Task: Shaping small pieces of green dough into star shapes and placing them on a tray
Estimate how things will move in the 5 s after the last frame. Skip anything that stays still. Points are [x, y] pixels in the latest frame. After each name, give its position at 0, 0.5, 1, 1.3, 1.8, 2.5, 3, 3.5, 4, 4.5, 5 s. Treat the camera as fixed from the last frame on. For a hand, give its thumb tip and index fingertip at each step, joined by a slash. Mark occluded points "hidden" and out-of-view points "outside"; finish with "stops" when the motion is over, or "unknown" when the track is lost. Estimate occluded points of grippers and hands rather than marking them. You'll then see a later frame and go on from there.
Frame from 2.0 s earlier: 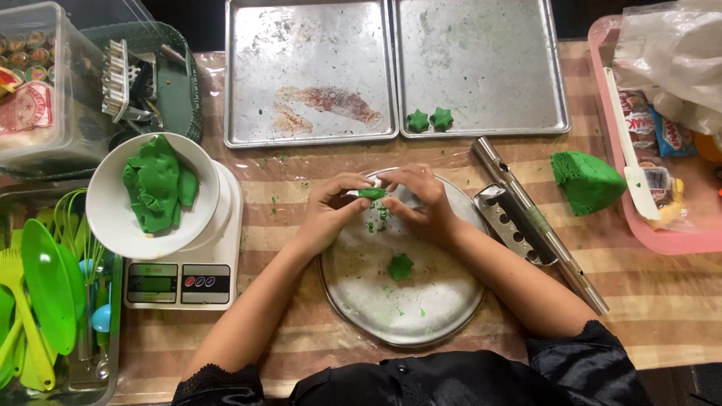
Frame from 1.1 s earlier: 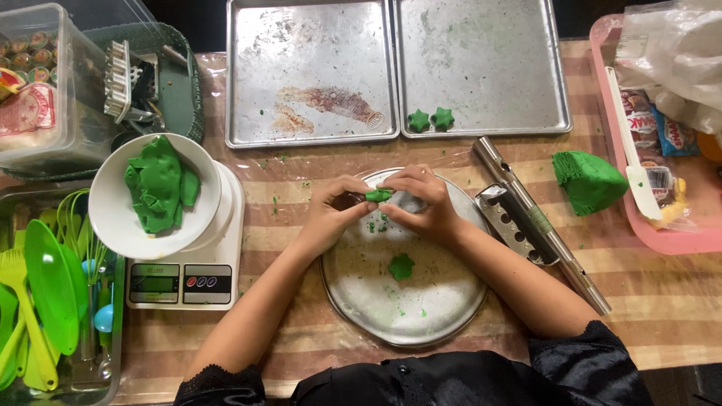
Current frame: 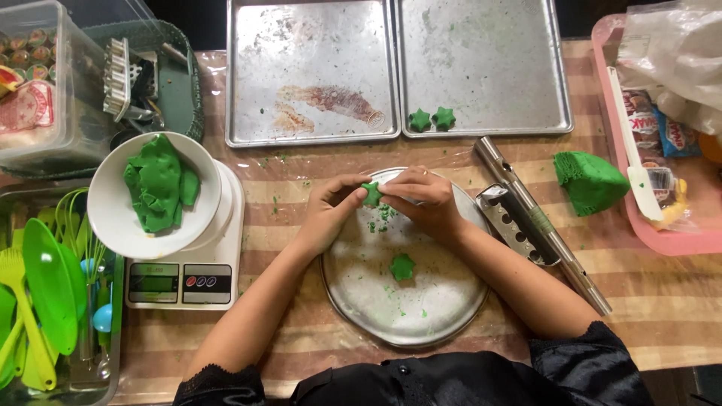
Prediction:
left hand: [365, 189]/[368, 176] [360, 186]/[366, 175] [361, 187]/[367, 175] [363, 189]/[364, 173] [366, 195]/[367, 184] [363, 189]/[361, 171] [362, 189]/[358, 172] [360, 186]/[353, 162] stops

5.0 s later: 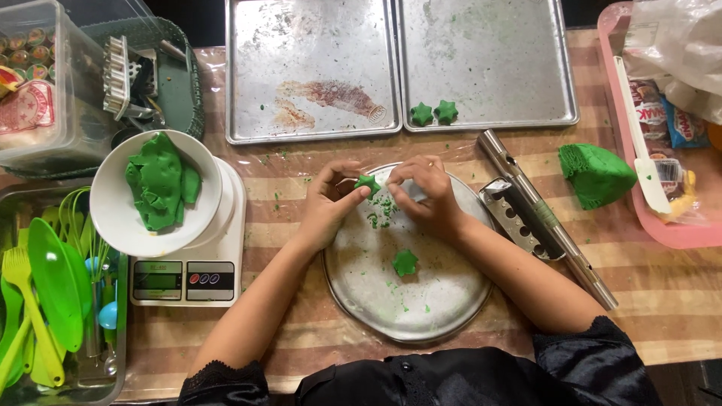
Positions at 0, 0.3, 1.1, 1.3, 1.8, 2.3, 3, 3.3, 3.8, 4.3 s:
green dough star: [367, 185] [370, 187] [379, 192] [379, 194] [381, 188] [383, 185] [383, 185] [384, 183] [386, 182] [381, 187]
left hand: [367, 190]/[355, 162] [373, 194]/[361, 168] [379, 200]/[377, 180] [379, 201]/[376, 185] [371, 193]/[371, 186] [374, 195]/[376, 188] [374, 194]/[374, 187] [369, 188]/[373, 183] [372, 193]/[374, 188] [371, 191]/[370, 180]
right hand: [388, 185]/[391, 186] [379, 199]/[387, 183] [380, 202]/[379, 189] [377, 207]/[375, 191] [388, 194]/[388, 169] stops

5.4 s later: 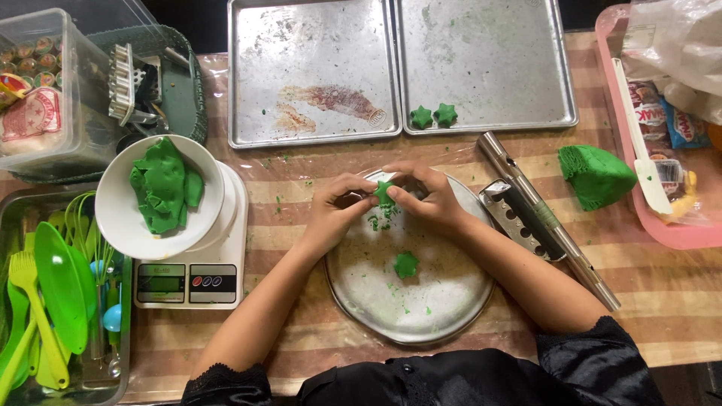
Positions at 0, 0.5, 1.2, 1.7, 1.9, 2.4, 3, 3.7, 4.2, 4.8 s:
right hand: [390, 191]/[385, 170] [393, 187]/[388, 167] [386, 196]/[386, 184] [382, 197]/[382, 184] stops

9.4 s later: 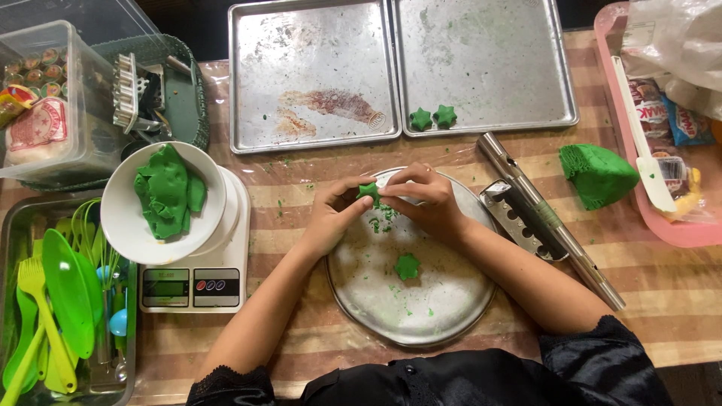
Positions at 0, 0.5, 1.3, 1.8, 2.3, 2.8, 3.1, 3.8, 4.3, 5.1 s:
green dough star: [370, 192] [374, 192] [377, 194] [376, 192] [380, 192] [382, 197] stops
left hand: [371, 198]/[373, 176] [377, 200]/[377, 172] [372, 199]/[374, 187] [372, 197]/[370, 185] [377, 201]/[373, 189] [377, 201]/[372, 183] [377, 201]/[373, 187] [380, 205]/[377, 191] [380, 212]/[369, 203] [379, 205]/[374, 192]
right hand: [382, 195]/[382, 195] [380, 197]/[382, 187] [380, 206]/[381, 195] [381, 201]/[394, 192] [382, 202]/[384, 190] [379, 210]/[388, 197] [381, 209]/[394, 197] [383, 207]/[385, 185] [380, 215]/[380, 196] [380, 209]/[384, 196]

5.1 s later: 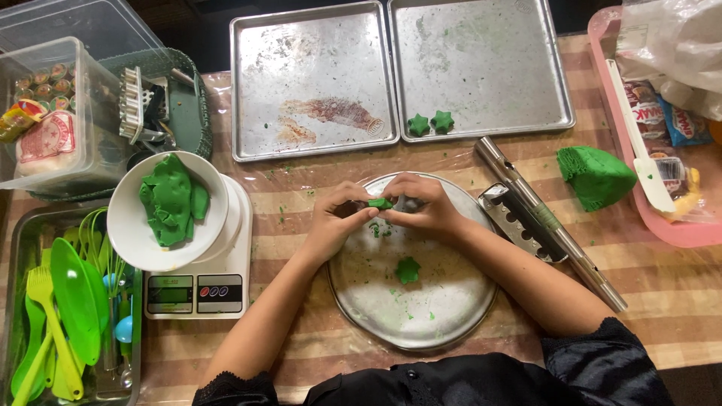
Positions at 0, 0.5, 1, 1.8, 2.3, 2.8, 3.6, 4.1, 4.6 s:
left hand: [378, 210]/[373, 197] [376, 210]/[372, 197] [367, 199]/[365, 187] [374, 204]/[369, 191] [371, 204]/[366, 191] [373, 205]/[368, 192] [377, 210]/[373, 196] stops
right hand: [379, 213]/[382, 200] [378, 214]/[379, 202] [389, 190]/[384, 192] [394, 188]/[386, 197] [392, 183]/[391, 182] [382, 206]/[384, 197] [380, 210]/[382, 198] [377, 215]/[377, 203] [377, 217]/[376, 203]

